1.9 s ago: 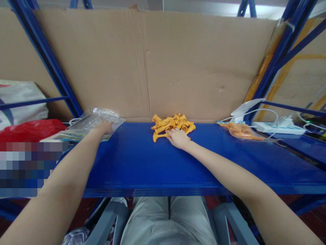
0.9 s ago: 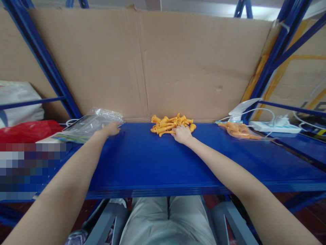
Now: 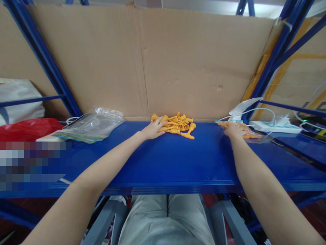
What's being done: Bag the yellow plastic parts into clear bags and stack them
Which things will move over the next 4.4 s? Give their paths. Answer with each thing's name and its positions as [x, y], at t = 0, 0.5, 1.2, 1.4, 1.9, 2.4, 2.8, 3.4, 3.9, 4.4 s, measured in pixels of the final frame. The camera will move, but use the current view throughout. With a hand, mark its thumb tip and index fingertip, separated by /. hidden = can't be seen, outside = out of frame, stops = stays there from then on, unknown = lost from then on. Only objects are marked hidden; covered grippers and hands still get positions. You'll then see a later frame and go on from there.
clear plastic bag with colorful header: [241, 131] [223, 129] [214, 114] [203, 107] [175, 106] [174, 111] [170, 112] [169, 110] [168, 106] [171, 104]
left hand: [165, 132]/[167, 122] [164, 131]/[168, 123] [165, 131]/[168, 123] [163, 125]/[166, 117] [168, 100]/[167, 97] [166, 99]/[166, 102] [160, 100]/[161, 104] [160, 98]/[160, 99] [159, 100]/[160, 103] [163, 102]/[163, 102]
right hand: [223, 129]/[231, 126] [218, 132]/[219, 125] [221, 118]/[218, 115] [211, 113]/[207, 108] [177, 108]/[177, 103] [175, 115]/[176, 109] [179, 107]/[180, 111] [179, 102]/[178, 105] [176, 96]/[179, 98] [177, 92]/[177, 96]

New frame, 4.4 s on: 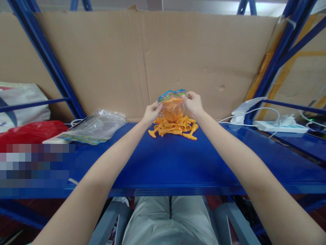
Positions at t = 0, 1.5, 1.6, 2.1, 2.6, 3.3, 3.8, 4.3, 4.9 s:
clear plastic bag with colorful header: [173, 105] [164, 97] [164, 98] [162, 103] [161, 98] [175, 119] [178, 120] [177, 126] [185, 101]
left hand: [165, 103]/[165, 103] [152, 88]/[152, 91] [152, 88]/[152, 91] [147, 89]/[148, 93] [144, 92]/[145, 91] [161, 107]/[161, 115] [163, 109]/[161, 118] [154, 102]/[160, 114] [170, 121]/[165, 126]
right hand: [179, 93]/[179, 96] [174, 77]/[172, 82] [174, 77]/[171, 81] [172, 92]/[168, 88] [175, 114]/[167, 110] [188, 112]/[190, 116] [191, 112]/[194, 116] [189, 114]/[193, 118] [196, 114]/[196, 117]

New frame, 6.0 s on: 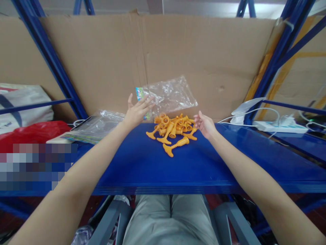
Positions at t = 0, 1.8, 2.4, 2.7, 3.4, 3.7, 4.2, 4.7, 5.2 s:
clear plastic bag with colorful header: [167, 97] [97, 125] [98, 129] stops
yellow T-handle corkscrew: [169, 150] [169, 145] [173, 131] [171, 128] [169, 126] stops
yellow plastic corkscrew sleeve: [182, 142] [182, 138] [181, 131] [179, 128] [178, 125] stops
left hand: [144, 108]/[155, 104] [121, 127]/[121, 124] [176, 128]/[178, 127] [169, 130]/[173, 128] [174, 130]/[173, 131] [176, 129]/[172, 135] [172, 130]/[169, 134] [173, 129]/[172, 132] [178, 128]/[173, 134]
right hand: [197, 109]/[196, 116] [179, 143]/[180, 141] [175, 136]/[176, 132] [177, 130]/[175, 126] [181, 126]/[177, 126] [182, 124]/[176, 125] [179, 129]/[176, 127] [181, 126]/[176, 124] [183, 124]/[175, 123]

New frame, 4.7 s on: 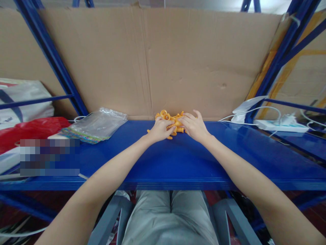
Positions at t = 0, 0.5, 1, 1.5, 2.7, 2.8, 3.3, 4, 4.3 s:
yellow T-handle corkscrew: [171, 123] [170, 122] [166, 117] [137, 119] [133, 121] stops
yellow plastic corkscrew sleeve: [178, 122] [178, 122] [205, 109] [203, 114] [201, 115] [202, 114] [201, 115] [217, 112] [215, 123]
left hand: [174, 127]/[173, 130] [179, 125]/[174, 131] [171, 119]/[170, 124] [140, 121]/[141, 119] [134, 126]/[135, 124] stops
right hand: [182, 124]/[177, 121] [184, 122]/[176, 120] [205, 111]/[202, 106] [201, 115]/[201, 112] [199, 116]/[199, 113] [199, 116]/[199, 113] [199, 116]/[200, 113] [212, 114]/[214, 115] [212, 123]/[214, 122]

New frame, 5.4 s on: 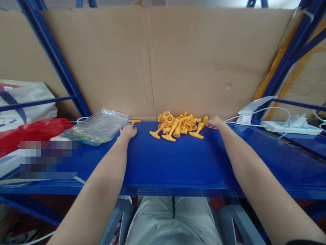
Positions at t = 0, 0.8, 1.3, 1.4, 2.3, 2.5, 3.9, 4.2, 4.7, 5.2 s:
yellow T-handle corkscrew: [196, 135] [188, 141] [180, 136] [179, 128] [175, 127] [174, 127] [151, 119] [147, 122] [145, 124] [144, 123]
yellow plastic corkscrew sleeve: [200, 127] [197, 129] [190, 122] [189, 121] [185, 125] [185, 126] [216, 123] [216, 125] [212, 122] [211, 120]
left hand: [135, 127]/[136, 126] [179, 124]/[181, 125] [186, 130]/[181, 128] [182, 127]/[180, 126] [177, 128]/[174, 132] [178, 130]/[174, 133] [153, 109]/[152, 111] [149, 111]/[147, 113] [146, 114]/[145, 116] unknown
right hand: [205, 123]/[205, 124] [196, 124]/[201, 124] [190, 115]/[196, 116] [190, 116]/[195, 117] [189, 128]/[184, 123] [188, 128]/[182, 124] [214, 125]/[215, 124] [216, 126]/[217, 125] [209, 127]/[208, 125] [208, 126]/[208, 124]

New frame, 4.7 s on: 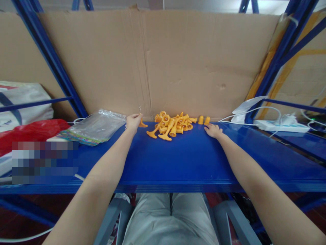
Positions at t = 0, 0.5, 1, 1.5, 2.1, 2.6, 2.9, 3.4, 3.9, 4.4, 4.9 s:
right hand: [205, 127]/[204, 124] [203, 126]/[204, 124] [203, 126]/[204, 125] [203, 126]/[203, 125] [203, 126]/[203, 126] [203, 126]/[203, 126] [203, 126]/[203, 126] [202, 127]/[201, 125] [188, 128]/[187, 126] [188, 129]/[190, 126] [187, 128]/[186, 125]

